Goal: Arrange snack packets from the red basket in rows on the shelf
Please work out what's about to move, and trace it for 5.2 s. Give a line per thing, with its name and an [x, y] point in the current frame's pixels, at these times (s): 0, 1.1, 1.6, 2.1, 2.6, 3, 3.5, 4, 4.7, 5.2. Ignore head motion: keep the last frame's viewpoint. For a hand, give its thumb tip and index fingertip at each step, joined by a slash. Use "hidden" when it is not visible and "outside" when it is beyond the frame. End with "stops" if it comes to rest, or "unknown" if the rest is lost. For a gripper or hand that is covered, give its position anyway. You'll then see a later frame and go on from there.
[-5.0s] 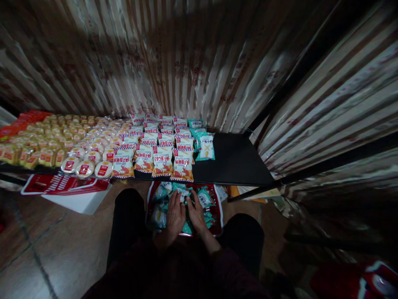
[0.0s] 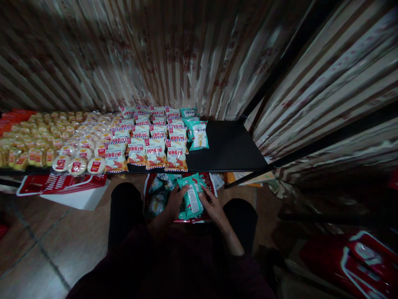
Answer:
teal snack packet: [192, 196] [199, 187] [200, 184] [207, 182] [213, 179] [211, 176] [209, 162] [206, 149] [201, 148] [202, 148]
left hand: [189, 186]/[189, 186] [199, 188]/[199, 181] [200, 186]/[200, 179] [199, 184]/[200, 177] [209, 190]/[212, 178] [206, 195]/[210, 178] [205, 179]/[211, 165] [204, 165]/[206, 149] [200, 162]/[200, 148] [202, 161]/[203, 146]
right hand: [199, 193]/[198, 186] [212, 190]/[209, 183] [210, 189]/[209, 180] [207, 195]/[215, 177] [216, 189]/[218, 178] [218, 183]/[217, 174] [218, 168]/[216, 160] [214, 155]/[212, 149] [208, 153]/[208, 146] [217, 144]/[213, 140]

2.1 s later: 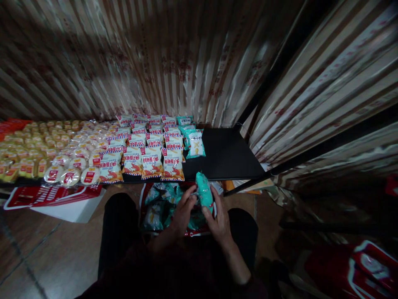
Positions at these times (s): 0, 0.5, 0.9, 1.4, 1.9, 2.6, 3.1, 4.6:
teal snack packet: [204, 191] [210, 188] [209, 185] [206, 170] [203, 156] [199, 154] stops
left hand: [196, 195]/[196, 187] [206, 201]/[208, 188] [203, 206]/[207, 188] [201, 189]/[207, 174] [201, 174]/[202, 158] [197, 171]/[196, 156] [198, 169]/[200, 155] [199, 164]/[197, 151]
right hand: [204, 206]/[211, 187] [213, 199]/[214, 187] [215, 193]/[213, 183] [214, 177]/[213, 169] [210, 163]/[209, 157] [204, 161]/[204, 153] [213, 152]/[210, 148] [211, 137]/[199, 139]

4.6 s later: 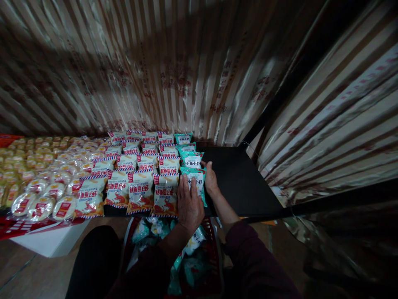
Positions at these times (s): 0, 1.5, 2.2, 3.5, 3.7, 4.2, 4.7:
teal snack packet: [195, 184] [187, 207] stops
teal snack packet: hidden hidden [190, 237] [190, 253] [194, 257] [185, 240] [193, 231]
left hand: [196, 196]/[194, 180] [183, 254]/[186, 231] [176, 248]/[178, 225] [186, 245]/[186, 234] [190, 249]/[190, 241] [182, 236]/[181, 229] [186, 241]/[185, 228]
right hand: [211, 162]/[198, 162] [202, 237]/[196, 228] [193, 238]/[194, 225] [198, 241]/[195, 233] [201, 242]/[198, 232] [195, 259]/[196, 227] [202, 248]/[203, 225]

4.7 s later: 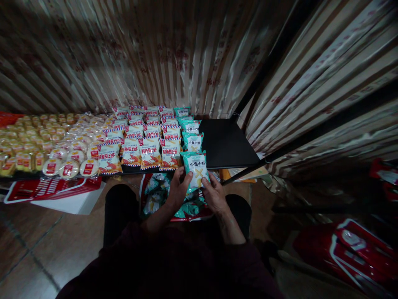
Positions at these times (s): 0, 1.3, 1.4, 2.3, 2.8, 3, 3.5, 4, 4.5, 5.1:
teal snack packet: [196, 170] [207, 165] [206, 165] [196, 165] [202, 178] [202, 178] [202, 181] [203, 180] [205, 170] [215, 161]
left hand: [192, 173]/[190, 169] [189, 178]/[190, 171] [191, 178]/[193, 170] [198, 174]/[194, 167] [202, 183]/[199, 173] [202, 185]/[199, 174] [198, 166]/[198, 171] [195, 163]/[192, 171] [195, 154]/[198, 162] [203, 148]/[205, 152]
right hand: [203, 178]/[202, 169] [210, 175]/[213, 164] [210, 176]/[214, 164] [203, 182]/[203, 165] [214, 162]/[209, 164] [212, 163]/[212, 166] [211, 163]/[210, 166] [213, 164]/[212, 169] [212, 171]/[221, 157] [211, 177]/[220, 159]

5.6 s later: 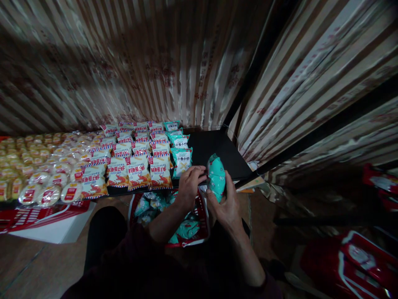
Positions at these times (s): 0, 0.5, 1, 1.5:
teal snack packet: [216, 178] [220, 172] [215, 160] [215, 157]
left hand: [200, 168]/[206, 170] [213, 173]/[211, 170] [209, 171]/[205, 161] [209, 167]/[206, 158]
right hand: [209, 189]/[224, 171] [227, 177]/[226, 170] [225, 166]/[222, 162] [222, 165]/[220, 158]

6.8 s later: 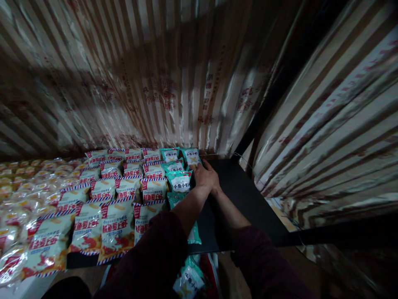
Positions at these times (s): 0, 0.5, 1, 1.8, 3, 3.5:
teal snack packet: hidden hidden hidden hidden [187, 266] [194, 275]

